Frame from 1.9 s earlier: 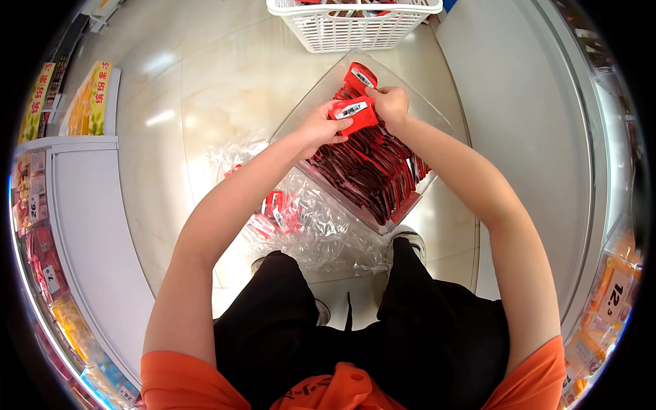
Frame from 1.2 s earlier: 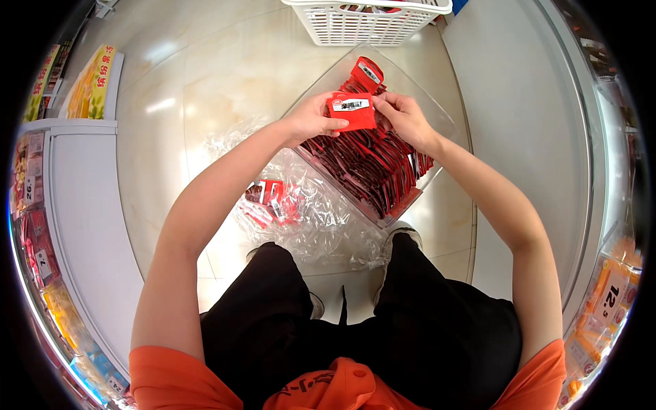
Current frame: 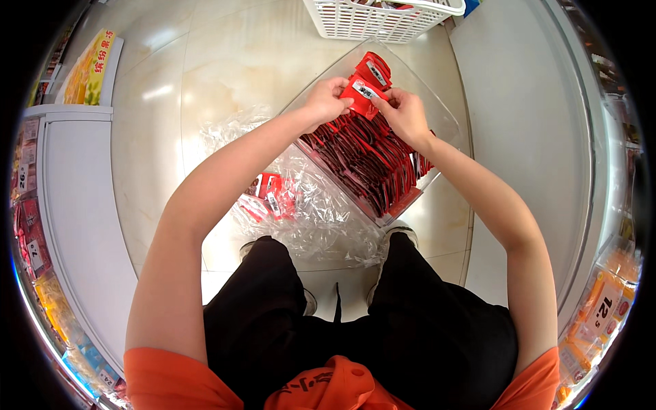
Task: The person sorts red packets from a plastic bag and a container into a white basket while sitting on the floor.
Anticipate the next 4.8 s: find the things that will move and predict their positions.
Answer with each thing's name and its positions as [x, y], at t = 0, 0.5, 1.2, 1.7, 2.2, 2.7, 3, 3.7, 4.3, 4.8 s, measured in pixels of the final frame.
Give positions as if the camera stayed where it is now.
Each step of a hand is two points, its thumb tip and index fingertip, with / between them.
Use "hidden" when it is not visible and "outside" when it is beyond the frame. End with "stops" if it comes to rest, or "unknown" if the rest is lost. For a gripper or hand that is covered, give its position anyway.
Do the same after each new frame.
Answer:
red snack packet: [363, 96] [372, 70] [369, 71] [369, 71] [369, 71] [369, 71] [369, 71] [369, 71] hidden hidden
bunch of red snack packets: [275, 195] [275, 195] [264, 192] [278, 206] [278, 206] [236, 158] [279, 136] [310, 127] [303, 115] [305, 116]
red snack packet: hidden hidden hidden hidden hidden hidden hidden [323, 89] [370, 93] [362, 70]
left hand: [351, 100]/[353, 87] [247, 174]/[246, 175] [254, 187]/[243, 164] [287, 216]/[282, 197] [272, 228]/[276, 200] [248, 170]/[242, 153] [282, 110]/[301, 117] [301, 98]/[318, 98] [300, 114]/[303, 104] [301, 113]/[303, 103]
right hand: [372, 99]/[378, 99] [383, 82]/[391, 92] [388, 106]/[398, 115] [382, 122]/[391, 129] [385, 124]/[395, 131] [370, 121]/[380, 128] [301, 157]/[310, 113] [332, 111]/[339, 113] [384, 87]/[382, 82] [371, 64]/[361, 52]

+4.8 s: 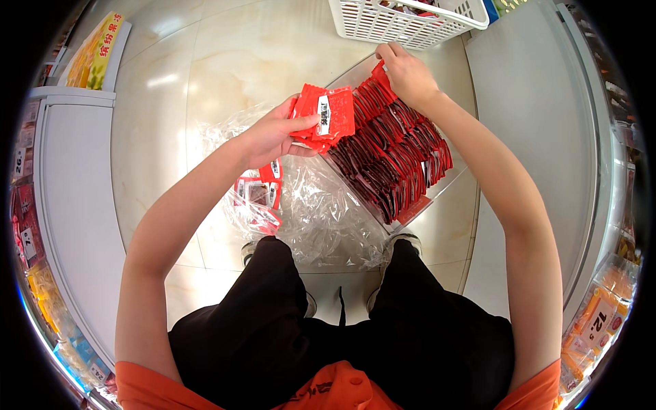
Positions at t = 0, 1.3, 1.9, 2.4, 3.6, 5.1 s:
bunch of red snack packets: [323, 116] [321, 116] [324, 116] [327, 115] [337, 124] [307, 33]
red snack packet: hidden [373, 116] [387, 83] [382, 83] hidden hidden
left hand: [320, 113]/[320, 103] [327, 113]/[324, 102] [325, 113]/[321, 101] [330, 112]/[326, 103] [340, 144]/[338, 112] [287, 16]/[337, 23]
right hand: [390, 69]/[381, 55] [385, 119]/[384, 112] [392, 90]/[399, 99] [379, 82]/[389, 101] [349, 98]/[357, 96] [454, 33]/[433, 29]

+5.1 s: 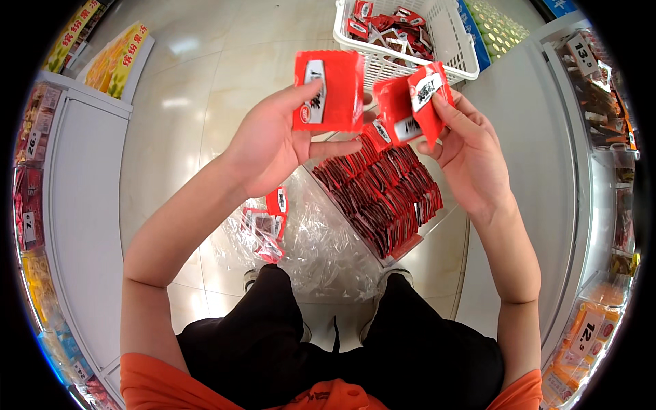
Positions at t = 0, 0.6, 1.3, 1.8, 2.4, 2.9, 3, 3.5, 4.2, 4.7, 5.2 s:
bunch of red snack packets: [329, 91] [342, 158] [323, 117] [343, 160] [347, 131] [330, 140] [343, 153] [372, 205] [338, 139] [315, 128] [346, 162]
red snack packet: [428, 97] [376, 146] [387, 133] [373, 130] hidden hidden hidden hidden hidden hidden hidden
left hand: [316, 76]/[353, 84] [342, 103]/[380, 127] [325, 110]/[334, 114] [346, 155]/[350, 161] [357, 130]/[355, 125] [333, 133]/[343, 130] [346, 152]/[354, 147] [374, 214]/[375, 194] [324, 118]/[337, 123] [312, 102]/[321, 108] [336, 156]/[336, 150]
right hand: [443, 96]/[427, 91] [394, 128]/[398, 128] [405, 126]/[403, 125] [384, 135]/[386, 133] [391, 120]/[378, 131] [386, 143]/[392, 140] [381, 147]/[386, 143] [380, 137]/[392, 133] [365, 140]/[371, 134] [404, 110]/[412, 110] [390, 131]/[395, 130]

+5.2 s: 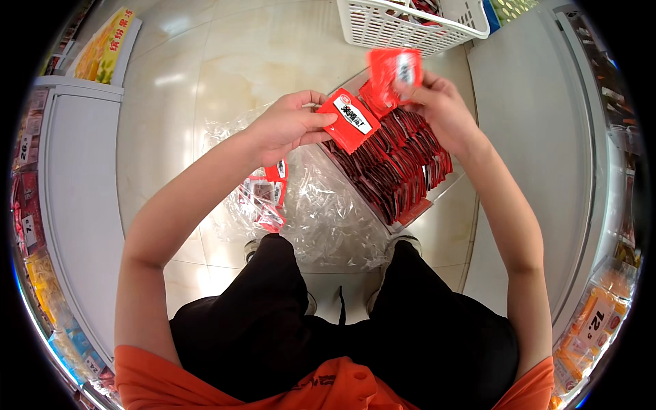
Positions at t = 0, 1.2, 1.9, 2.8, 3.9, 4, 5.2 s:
bunch of red snack packets: [347, 120] [367, 105] [377, 100] [372, 102] [372, 102] [372, 102] hidden
bunch of red snack packets: [265, 193] [265, 193] [265, 193] [270, 193] [285, 218] [287, 216] [342, 88]
left hand: [337, 113]/[337, 107] [366, 110]/[372, 109] [369, 95]/[372, 91] [269, 189]/[283, 157] [277, 217]/[280, 208] [278, 215]/[281, 207] [344, 94]/[342, 97]
right hand: [396, 85]/[401, 85] [370, 121]/[370, 109] [390, 108]/[385, 100] [388, 122]/[385, 113] [385, 144]/[380, 137] [385, 145]/[380, 137] [361, 124]/[359, 112]

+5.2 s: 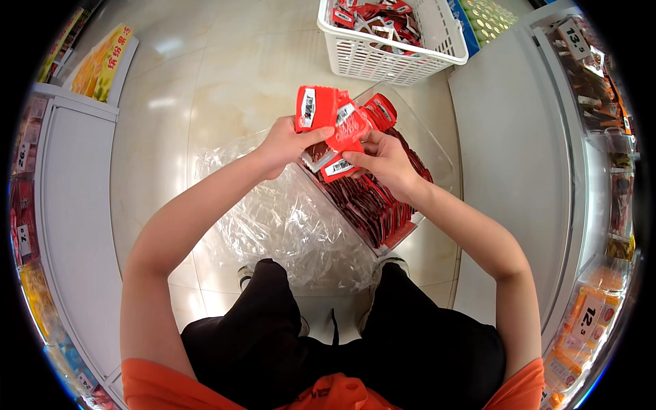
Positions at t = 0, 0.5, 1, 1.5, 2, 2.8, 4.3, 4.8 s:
bunch of red snack packets: [328, 123] [315, 117] [311, 119] [313, 120] [314, 120] [313, 121] stops
red snack packet: [339, 167] [377, 132] [366, 128] [370, 131] [355, 127] [351, 129] [352, 134] hidden
red snack packet: hidden hidden hidden hidden hidden hidden [373, 104] [347, 133]
left hand: [329, 127]/[327, 130] [318, 122]/[315, 122] [316, 124]/[314, 124] stops
right hand: [345, 155]/[343, 144] [381, 128]/[383, 122] [380, 121]/[373, 128] [373, 135]/[372, 124] [361, 140]/[366, 138] [358, 141]/[362, 139] [382, 111]/[378, 109] [354, 144]/[365, 150]

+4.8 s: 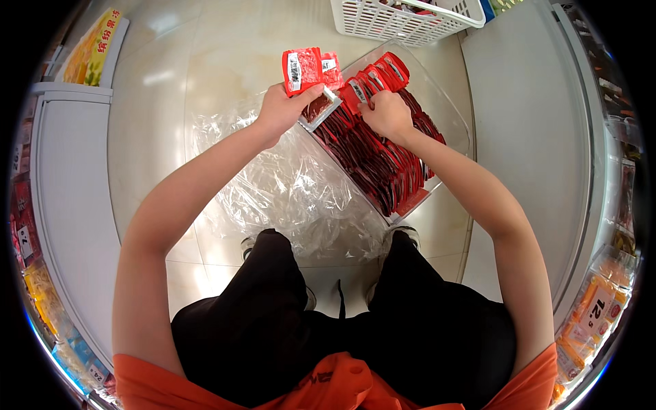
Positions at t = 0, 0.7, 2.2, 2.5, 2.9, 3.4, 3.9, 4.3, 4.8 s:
bunch of red snack packets: [312, 80] [326, 93] [322, 116] [340, 90] [334, 113] [337, 128] [362, 90] [356, 100] [357, 94]
left hand: [320, 85]/[318, 89] [333, 106]/[328, 104] [321, 67]/[357, 109] [365, 85]/[372, 87] [358, 97]/[366, 103] [342, 127]/[357, 122] [352, 122]/[352, 118] [349, 115]/[354, 107] [358, 111]/[364, 102]
right hand: [363, 106]/[374, 112] [359, 81]/[358, 75] [385, 60]/[379, 57] [361, 88]/[356, 95] [345, 139]/[346, 67] [343, 145]/[346, 115] [366, 101]/[374, 96] [371, 115]/[383, 102] [367, 108]/[369, 107]

